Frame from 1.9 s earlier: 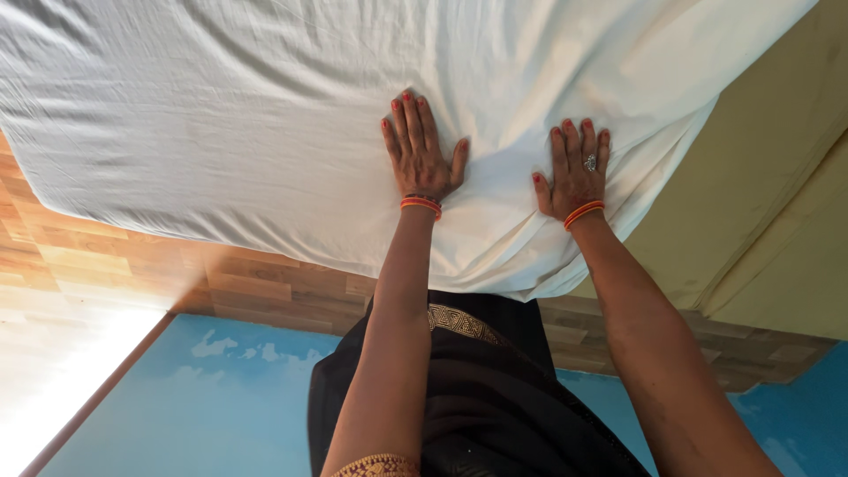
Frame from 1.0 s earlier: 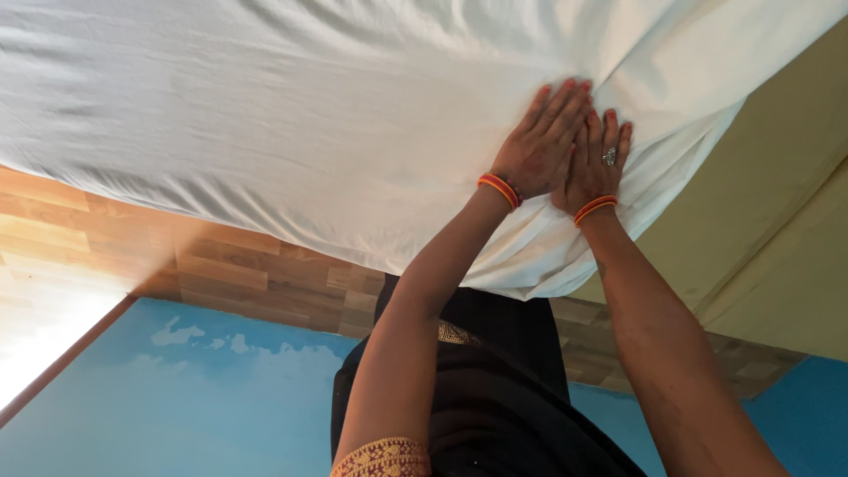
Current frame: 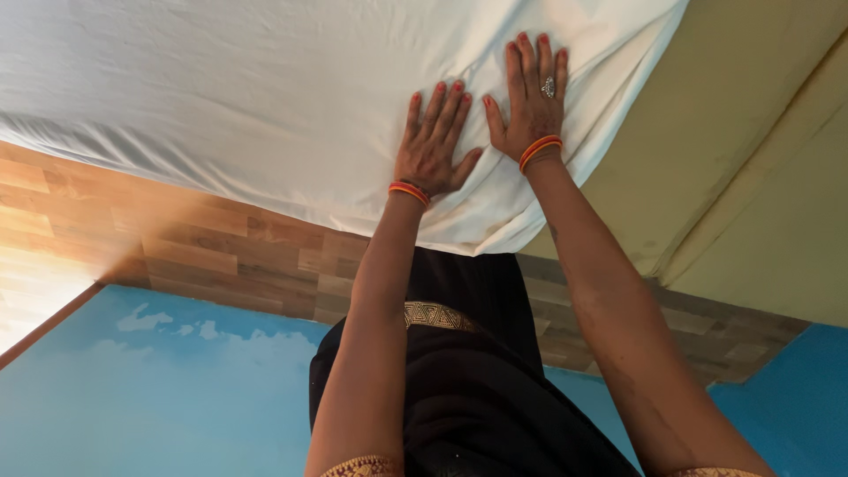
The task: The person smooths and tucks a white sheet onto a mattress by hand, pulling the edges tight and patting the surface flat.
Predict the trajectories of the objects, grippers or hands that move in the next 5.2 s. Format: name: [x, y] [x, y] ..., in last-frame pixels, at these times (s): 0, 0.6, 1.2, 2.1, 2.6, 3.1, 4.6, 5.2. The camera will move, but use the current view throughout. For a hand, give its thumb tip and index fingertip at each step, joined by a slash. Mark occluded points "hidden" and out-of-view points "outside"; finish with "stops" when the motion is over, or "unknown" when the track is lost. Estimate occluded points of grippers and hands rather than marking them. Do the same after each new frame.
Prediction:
white bed sheet: [344, 93] [349, 110] [341, 112] [373, 121] [384, 120] [385, 121] [388, 144] [379, 134]
left hand: [479, 151]/[464, 94] [473, 143]/[458, 86] [472, 142]/[457, 86] [469, 138]/[455, 83] [464, 137]/[450, 82] [463, 135]/[447, 82] [505, 267]/[509, 260] [482, 216]/[483, 208]
right hand: [489, 98]/[513, 47] [616, 111]/[623, 90] [539, 111]/[543, 116] [633, 186]/[622, 203] [562, 174]/[598, 145] [536, 148]/[577, 114] [553, 149]/[558, 142] [557, 201]/[556, 204]

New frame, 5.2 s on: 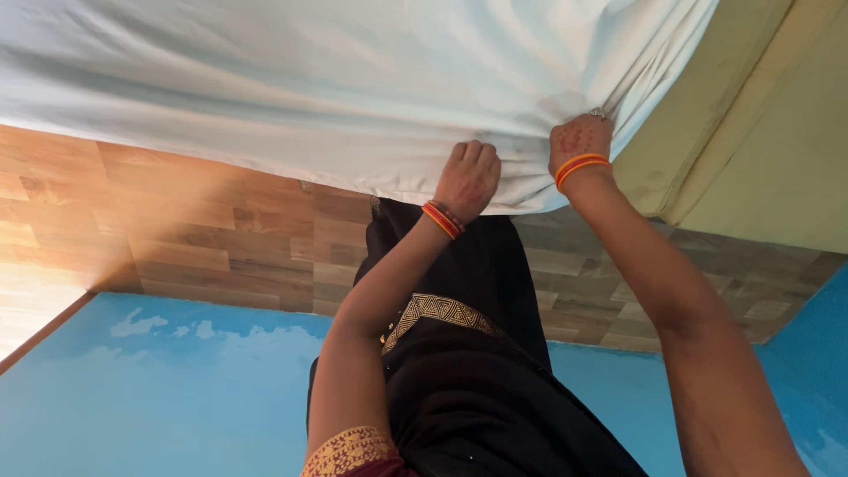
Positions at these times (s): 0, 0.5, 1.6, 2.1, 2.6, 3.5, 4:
white bed sheet: [371, 90] [365, 77] outside outside outside outside outside
left hand: [490, 170]/[490, 162] [476, 176]/[476, 173] [397, 6]/outside outside outside outside [391, 5]/outside
right hand: [571, 150]/[570, 154] [552, 180]/[555, 186] outside outside outside outside outside

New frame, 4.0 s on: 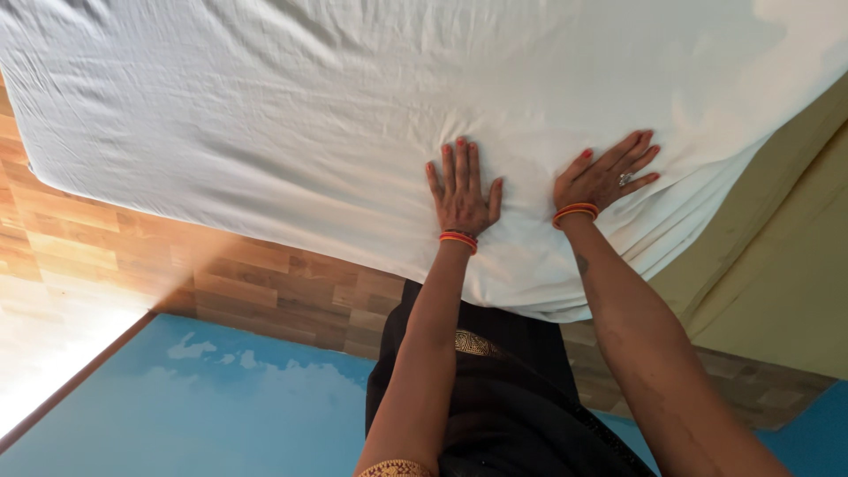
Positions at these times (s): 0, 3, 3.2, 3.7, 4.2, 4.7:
white bed sheet: [424, 126] [437, 165] [476, 169] [503, 168] [491, 166] [489, 172]
left hand: [497, 179]/[469, 143] [532, 179]/[498, 148] [531, 176]/[497, 145] [528, 169]/[496, 136] [525, 163]/[498, 131] [523, 163]/[495, 131]
right hand: [591, 145]/[643, 130] [770, 105]/[762, 102] [821, 182]/[810, 179] [708, 263]/[725, 227] [667, 207]/[695, 208] [697, 212]/[711, 220]

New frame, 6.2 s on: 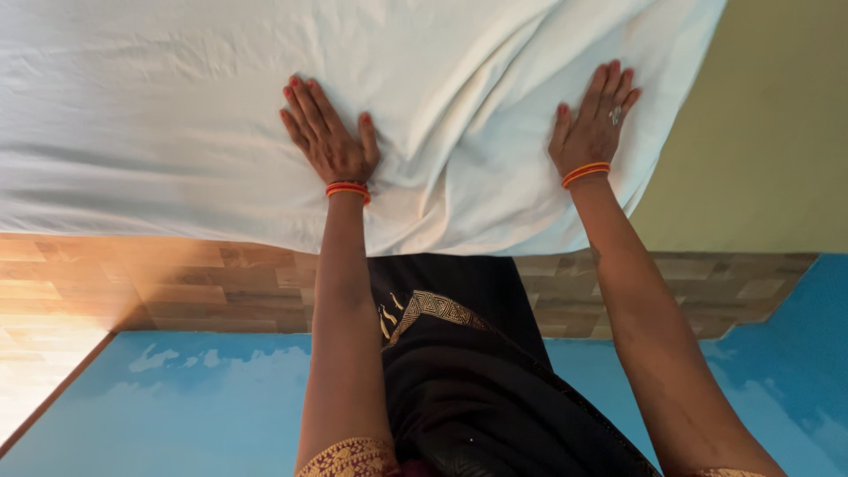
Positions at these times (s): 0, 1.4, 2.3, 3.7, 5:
white bed sheet: [364, 119] [348, 112] [387, 135] [416, 159] [425, 141]
left hand: [363, 116]/[306, 83] [338, 100]/[278, 70] [335, 95]/[284, 71] [490, 218]/[490, 206] [491, 215]/[484, 210]
right hand: [563, 106]/[605, 66] [548, 93]/[589, 48] [546, 97]/[588, 55] [557, 94]/[555, 58] [575, 159]/[581, 153]

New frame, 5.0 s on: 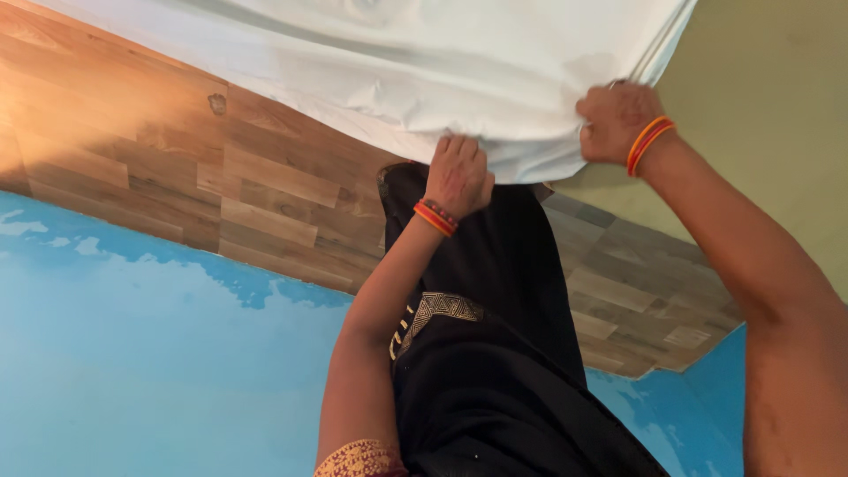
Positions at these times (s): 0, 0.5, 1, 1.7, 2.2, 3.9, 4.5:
white bed sheet: [431, 66] [429, 73] [422, 51] outside outside [414, 24] outside
left hand: [484, 173]/[477, 166] [489, 189]/[485, 188] [465, 4]/outside outside [488, 1]/outside unknown
right hand: [589, 130]/[596, 126] [550, 160]/[552, 163] [553, 36]/outside [559, 42]/outside [560, 50]/outside outside [531, 5]/outside

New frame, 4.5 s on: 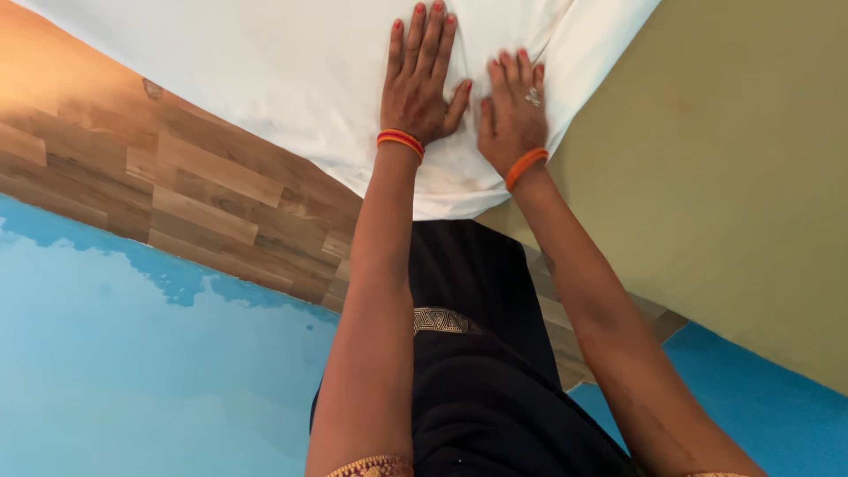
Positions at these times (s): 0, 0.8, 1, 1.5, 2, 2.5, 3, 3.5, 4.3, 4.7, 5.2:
white bed sheet: [371, 77] [348, 71] [343, 72] [363, 55] [421, 76] [421, 75] [412, 54] [417, 77] [411, 97] [402, 98] [399, 99]
left hand: [466, 82]/[446, 15] [465, 84]/[448, 17] [465, 84]/[448, 18] [460, 82]/[441, 12] [459, 74]/[437, 7] [457, 71]/[435, 4] [454, 66]/outside [482, 107]/[467, 69] [492, 156]/[490, 151] [486, 139]/[489, 135] [504, 199]/[498, 163]
right hand: [494, 99]/[504, 56] [555, 13]/[546, 29] [544, 5]/[541, 21] [590, 21]/[573, 12] [655, 102]/[663, 119] [589, 158]/[640, 122] [543, 126]/[579, 71] [543, 125]/[580, 72] [558, 141]/[578, 100] [529, 169]/[536, 144] [541, 168]/[543, 167]

